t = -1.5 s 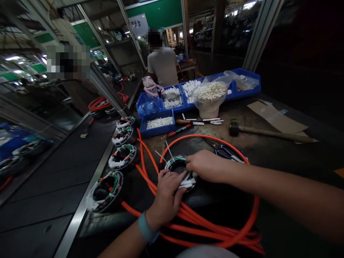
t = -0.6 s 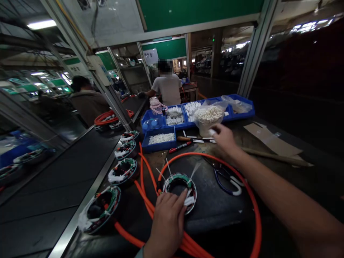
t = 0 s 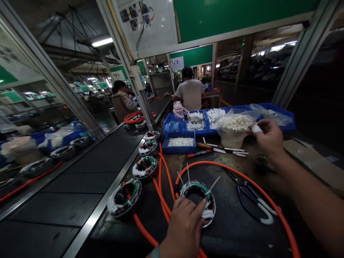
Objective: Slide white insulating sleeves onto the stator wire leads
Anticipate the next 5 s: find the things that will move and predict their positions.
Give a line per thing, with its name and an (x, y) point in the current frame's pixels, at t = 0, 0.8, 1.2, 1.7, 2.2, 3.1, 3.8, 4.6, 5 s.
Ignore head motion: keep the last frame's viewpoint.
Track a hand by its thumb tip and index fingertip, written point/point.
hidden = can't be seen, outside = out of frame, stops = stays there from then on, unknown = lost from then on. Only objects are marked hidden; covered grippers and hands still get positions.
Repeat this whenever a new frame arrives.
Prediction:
wired stator ring with orange cable: (197, 204) (198, 201) (199, 203) (198, 204) (198, 204) (196, 200) (196, 200) (204, 201) (206, 204)
white zip tie: hidden hidden outside (212, 225) (209, 218) (201, 211) (205, 203) (209, 191) (209, 191)
white zip tie: hidden hidden hidden hidden hidden hidden hidden (232, 181) outside
left hand: (201, 219)/(210, 203) (202, 217)/(210, 202) (203, 216)/(209, 202) (202, 217)/(212, 214) (203, 219)/(213, 215) (203, 221)/(202, 214) (197, 222)/(205, 205) (213, 223)/(219, 205) (206, 225)/(211, 202)

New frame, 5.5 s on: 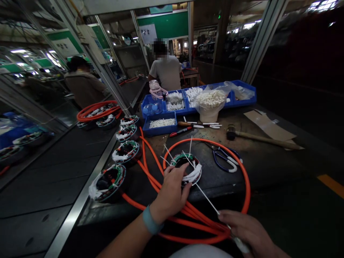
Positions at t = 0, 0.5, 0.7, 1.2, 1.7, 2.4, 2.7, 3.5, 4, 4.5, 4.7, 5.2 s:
white zip tie: (207, 199) (196, 184) (195, 181) (194, 182) (190, 178) (189, 161) (189, 161) hidden hidden hidden hidden hidden
white zip tie: hidden hidden hidden hidden hidden hidden hidden (204, 201) (199, 208) (186, 193) (186, 200) (190, 190)
left hand: (189, 184)/(190, 165) (190, 182)/(196, 176) (190, 181)/(196, 175) (190, 182)/(192, 179) (195, 185)/(189, 181) (188, 178)/(185, 182) (188, 180)/(186, 183) (184, 181)/(193, 167) (185, 180)/(192, 167) (185, 181)/(188, 160) (185, 181)/(187, 162) (186, 182)/(194, 180)
right hand: (235, 240)/(227, 230) (201, 191)/(201, 185) (198, 187)/(200, 184) (195, 183)/(199, 187) (191, 172)/(193, 174) (199, 134)/(197, 135) (215, 100)/(213, 98) (239, 257)/(223, 239) (228, 253)/(215, 246) (204, 217)/(194, 212) (202, 229)/(190, 227) (194, 198)/(195, 191)

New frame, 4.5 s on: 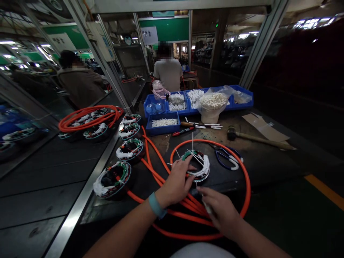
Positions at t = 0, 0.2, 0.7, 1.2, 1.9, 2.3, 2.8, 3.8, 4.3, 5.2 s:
wired stator ring with orange cable: (195, 166) (195, 166) (195, 166) (194, 166) (195, 167) (195, 169) (188, 168) stops
white zip tie: (197, 187) (200, 192) (199, 185) (198, 178) (197, 173) (195, 176) (189, 163) hidden hidden hidden
blue and white handled scissors: (228, 157) (228, 157) (228, 157) (228, 157) (228, 157) (228, 157) (220, 157) (218, 174) (216, 166) (204, 156)
left hand: (193, 177)/(196, 157) (192, 178)/(195, 159) (193, 178)/(201, 175) (193, 179)/(202, 176) (194, 182)/(194, 179) (195, 181)/(193, 182) (187, 187)/(188, 174) (196, 166)/(195, 164) (197, 152)/(198, 140) (164, 141)/(166, 141)
right hand: (214, 210)/(204, 205) (214, 219)/(204, 217) (202, 193)/(203, 187) (202, 184)/(202, 182) (200, 171)/(197, 173) (199, 170)/(198, 175) (224, 158)/(216, 154) (224, 171)/(216, 173) (222, 164)/(214, 162) (206, 152)/(200, 151)

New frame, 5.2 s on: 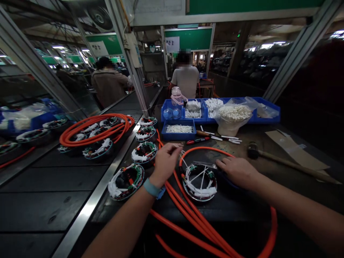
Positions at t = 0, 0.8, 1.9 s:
blue and white handled scissors: (221, 171) (233, 192) (249, 186)
bunch of white zip tie offcuts: (182, 158) (197, 181) (181, 163)
left hand: (182, 149)/(183, 149) (200, 185)/(203, 177) (189, 160)/(185, 164)
right hand: (224, 167)/(216, 165) (241, 187)/(229, 185) (246, 183)/(236, 179)

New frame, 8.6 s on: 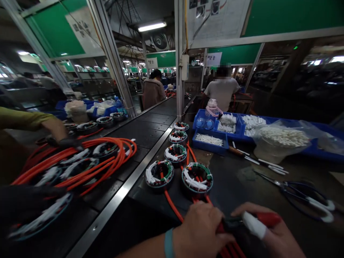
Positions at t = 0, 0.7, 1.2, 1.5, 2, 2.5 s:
red and black marker pen: (252, 221) (214, 169) (265, 229) (253, 235) (187, 171) (194, 153)
left hand: (235, 238)/(221, 224) (198, 220)/(203, 218) (225, 236)/(224, 209) (227, 247)/(224, 221) (187, 210)/(190, 200) (187, 218)/(189, 202)
right hand: (242, 219)/(234, 222) (208, 167)/(206, 166) unknown

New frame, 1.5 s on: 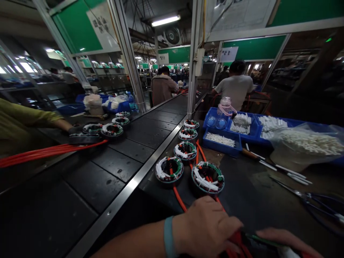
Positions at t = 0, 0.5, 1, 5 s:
red and black marker pen: (269, 244) (197, 169) (205, 152) hidden
left hand: (240, 253)/(237, 225) (196, 209)/(199, 198) (196, 216)/(198, 200) (199, 205)/(205, 186)

